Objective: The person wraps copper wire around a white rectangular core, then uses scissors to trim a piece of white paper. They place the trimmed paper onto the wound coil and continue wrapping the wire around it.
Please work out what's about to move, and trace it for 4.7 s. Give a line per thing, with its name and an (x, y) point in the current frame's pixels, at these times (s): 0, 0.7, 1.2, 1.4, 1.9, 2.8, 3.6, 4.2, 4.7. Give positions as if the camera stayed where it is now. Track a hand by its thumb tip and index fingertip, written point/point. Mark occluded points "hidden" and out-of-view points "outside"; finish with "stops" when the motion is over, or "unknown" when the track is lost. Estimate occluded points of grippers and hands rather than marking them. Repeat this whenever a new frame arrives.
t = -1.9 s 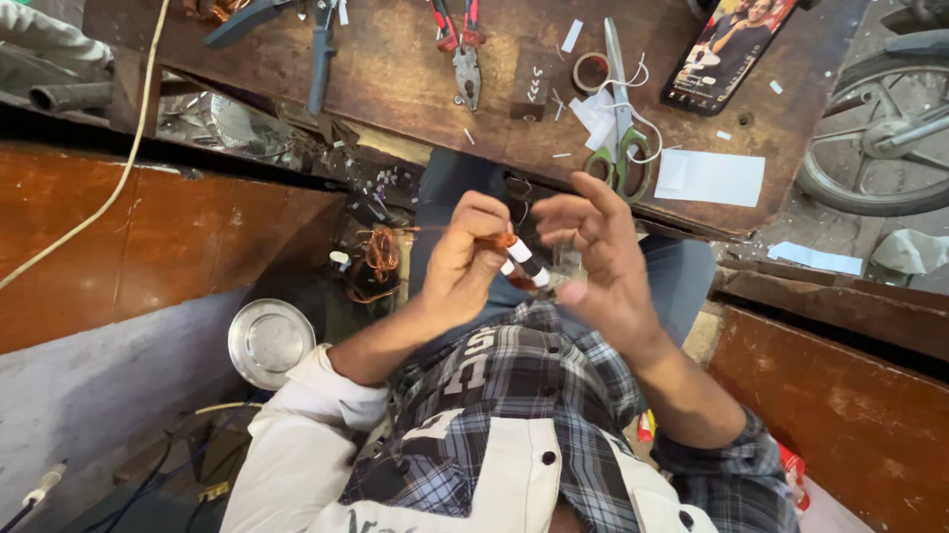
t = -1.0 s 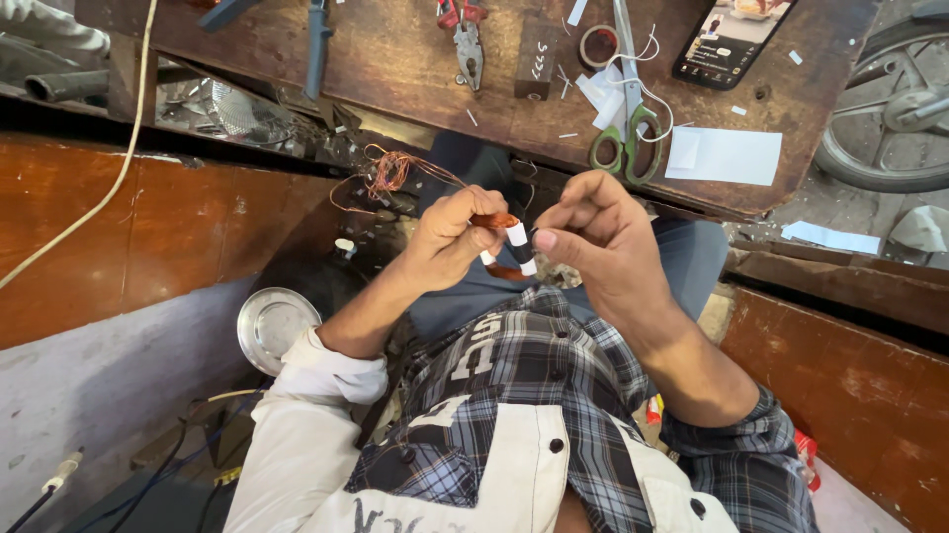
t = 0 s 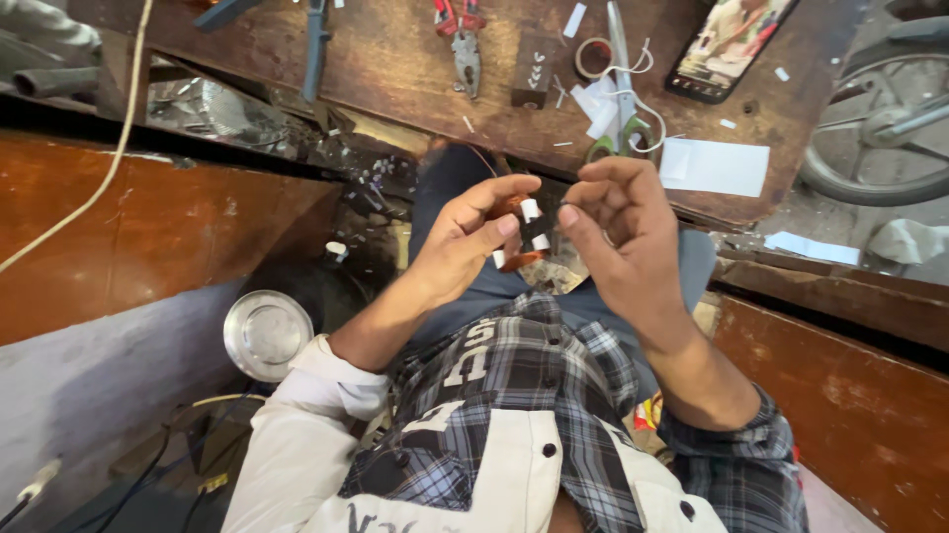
copper wire coil: (513, 234) (505, 229) (477, 197) (477, 194) (520, 202) (484, 217) (474, 231) (463, 236) (472, 249)
white paper piece with black tape: (535, 225) (529, 218) (504, 181) (508, 180) (551, 197) (515, 208) (491, 222) (483, 229) (498, 249)
white paper piece with black tape: (498, 256) (498, 255) (496, 229) (494, 228) hidden hidden (466, 232) (456, 235) (455, 254)
left hand: (515, 220)/(536, 183) (521, 207)/(511, 193) (496, 168)/(479, 156) (491, 172)/(477, 161) (525, 192)/(514, 172) (509, 208)/(506, 196) (503, 211)/(507, 205) (476, 196)/(495, 202) (497, 214)/(506, 222)
right hand: (566, 211)/(589, 172) (575, 216)/(598, 176) (502, 253)/(500, 255) (518, 267)/(525, 267) (531, 231)/(556, 159) (490, 210)/(506, 167) (510, 254)/(488, 217) (505, 253)/(508, 259) (540, 264)/(544, 269)

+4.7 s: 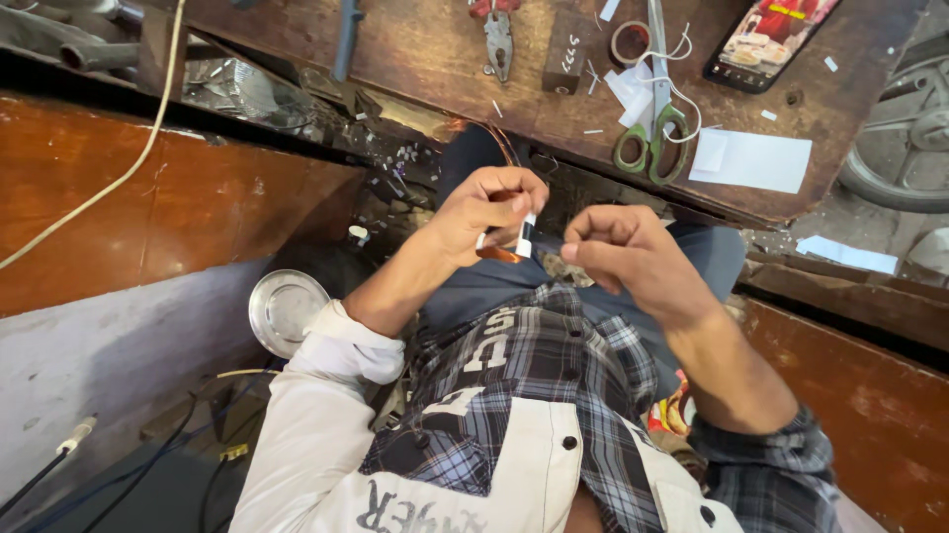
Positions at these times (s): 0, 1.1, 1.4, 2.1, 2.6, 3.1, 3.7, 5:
copper wire coil: (500, 234) (512, 238) (515, 226) (512, 220) (505, 226) (556, 202) (568, 229) (573, 257)
white paper piece with black tape: (526, 234) (542, 253) (547, 237) (545, 225) (773, 139) (755, 132) stops
white paper piece with black tape: (482, 238) hidden hidden hidden hidden (535, 223) (588, 224) (598, 243)
left hand: (527, 199)/(535, 209) (549, 232)/(546, 224) (553, 223)/(546, 213) (552, 215)/(541, 202) (529, 187)/(525, 197) (541, 176)/(550, 165) (539, 219)/(545, 157) (554, 235)/(565, 230)
right hand: (569, 253)/(572, 258) (588, 259)/(599, 173) (535, 258)/(547, 192) (541, 237)/(544, 225) (749, 171)/(767, 163) (612, 224)/(629, 203) (601, 235)/(596, 219) (603, 266)/(608, 231)

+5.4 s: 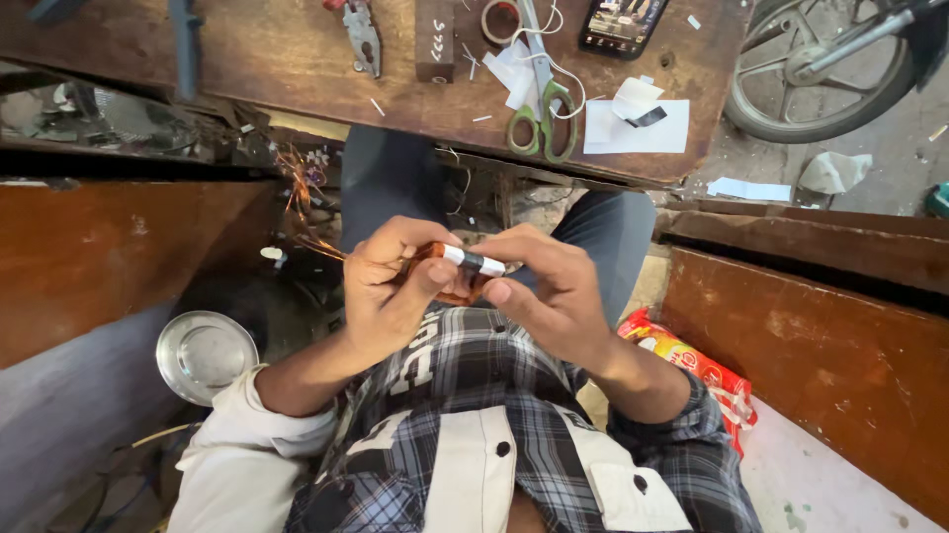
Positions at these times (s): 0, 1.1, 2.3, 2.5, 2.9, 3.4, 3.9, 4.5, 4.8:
copper wire coil: (451, 275) (422, 244) (421, 241) (421, 251) (435, 229) (445, 221) stops
white paper piece with black tape: (473, 261) (433, 271) (434, 285) (432, 295) (455, 259) (425, 273) (426, 268) (425, 260) (432, 254)
left hand: (445, 264)/(450, 245) (316, 256)/(454, 192) (298, 239)/(423, 186) (324, 307)/(420, 171) (418, 284)/(427, 141) (405, 207)/(432, 132) (418, 205)/(427, 133) (416, 195)/(416, 132) (428, 195)/(418, 131)
right hand: (489, 285)/(479, 257) (467, 285)/(501, 273) (467, 275)/(466, 263) (467, 283)/(466, 267) (458, 279)/(445, 262) (446, 263)/(440, 245) (442, 265)/(434, 248) (438, 259)/(440, 246) (442, 250)/(449, 245)

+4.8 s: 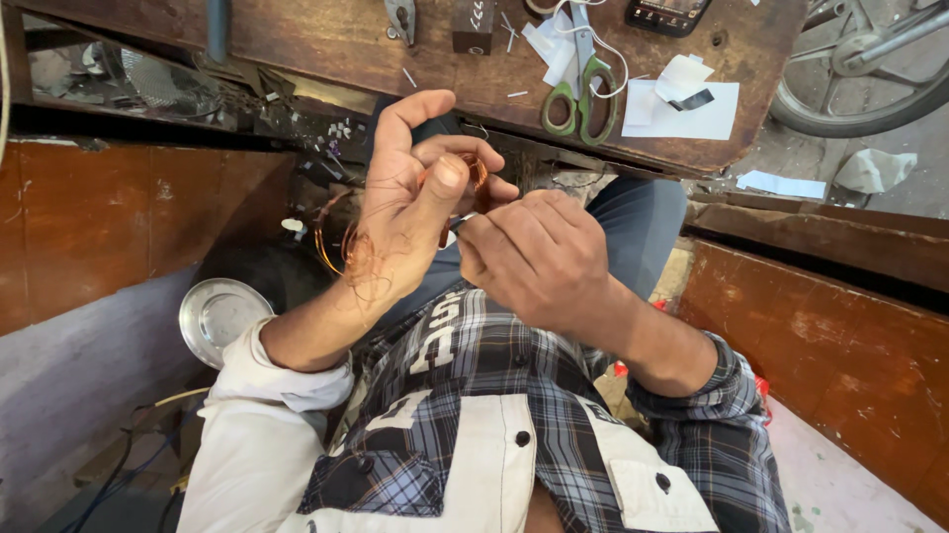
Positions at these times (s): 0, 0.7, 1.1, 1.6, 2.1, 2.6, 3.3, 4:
copper wire coil: (466, 194) (458, 190) (459, 189) (460, 197) (459, 204) (458, 202) (467, 206) (503, 179)
white paper piece with black tape: (454, 230) (455, 229) (452, 235) (449, 241) (451, 244) (453, 246) (461, 238) (528, 161)
left hand: (455, 165)/(445, 97) (464, 168)/(444, 92) (490, 185)/(463, 97) (477, 174)/(465, 103) (506, 200)/(473, 115) (498, 193)/(486, 125) (439, 140)/(482, 122) (485, 183)/(503, 171)
right hand: (465, 225)/(473, 221) (470, 241)/(468, 222) (475, 228)/(477, 214) (467, 250)/(462, 227) (473, 251)/(472, 232) (472, 244)/(472, 225) (469, 252)/(486, 236) (537, 176)/(532, 150)

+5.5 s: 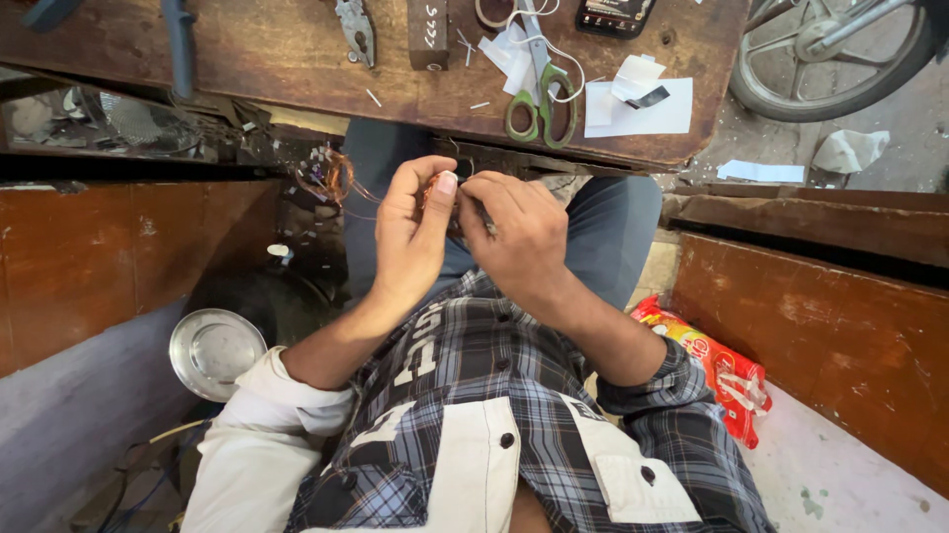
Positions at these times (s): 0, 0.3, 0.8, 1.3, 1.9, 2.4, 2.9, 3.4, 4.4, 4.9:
copper wire coil: (440, 198) (439, 200) (426, 229) (436, 253) (441, 229) (436, 205) (412, 190) (406, 191) (421, 229) (438, 238)
white paper piece with black tape: (451, 178) (457, 182) (458, 220) (456, 243) (464, 216) (462, 199) (446, 176) (434, 172) (449, 211) (458, 231)
left hand: (449, 182)/(453, 167) (453, 187)/(456, 180) (442, 212)/(449, 210) (424, 229)/(454, 221) (440, 206)/(454, 190) (445, 195)/(445, 177) (427, 172)/(434, 157) (418, 161)/(413, 153) (418, 200)/(434, 186) (432, 211)/(452, 200)
right hand: (461, 198)/(468, 187) (463, 199)/(469, 191) (486, 211)/(488, 204) (492, 196)/(479, 193) (451, 233)/(480, 190) (450, 225)/(465, 164) (436, 211)/(447, 196) (435, 222)/(440, 219) (484, 211)/(460, 181) (467, 222)/(452, 178)

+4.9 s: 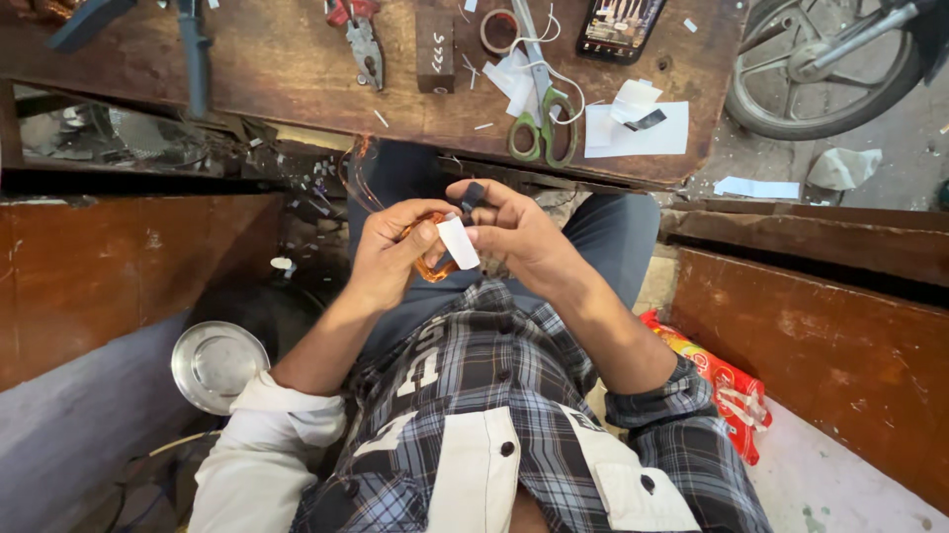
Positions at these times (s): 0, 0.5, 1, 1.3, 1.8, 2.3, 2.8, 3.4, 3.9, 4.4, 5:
copper wire coil: (439, 249) (440, 241) (441, 242) (362, 125) (279, 40) stops
white paper piece with black tape: (458, 243) (461, 223) (482, 193) (515, 183) (530, 188) (501, 212) (503, 234) (444, 230) (437, 224) (440, 219) (425, 194)
white string: (558, 73) (558, 73) (558, 73) (558, 73) (558, 73) (558, 73) (558, 73) (556, 70) (591, 57) (572, 62) (572, 77)
left hand: (433, 224)/(453, 213) (431, 218)/(447, 205) (442, 215)/(454, 209) (356, 87)/(360, 80) outside (467, 227)/(469, 156) (475, 214)/(507, 237) (420, 231)/(430, 228) (421, 234)/(427, 226) (428, 227)/(431, 219) (415, 203)/(411, 189)
right hand: (467, 234)/(452, 191) (468, 218)/(478, 178) (500, 189)/(521, 162) (531, 182)/(559, 155) (543, 188)/(573, 158) (512, 211)/(528, 162) (512, 215)/(532, 169) (567, 128)/(572, 110) (666, 33)/(670, 36) (589, 102)/(590, 67) (545, 151)/(528, 121)

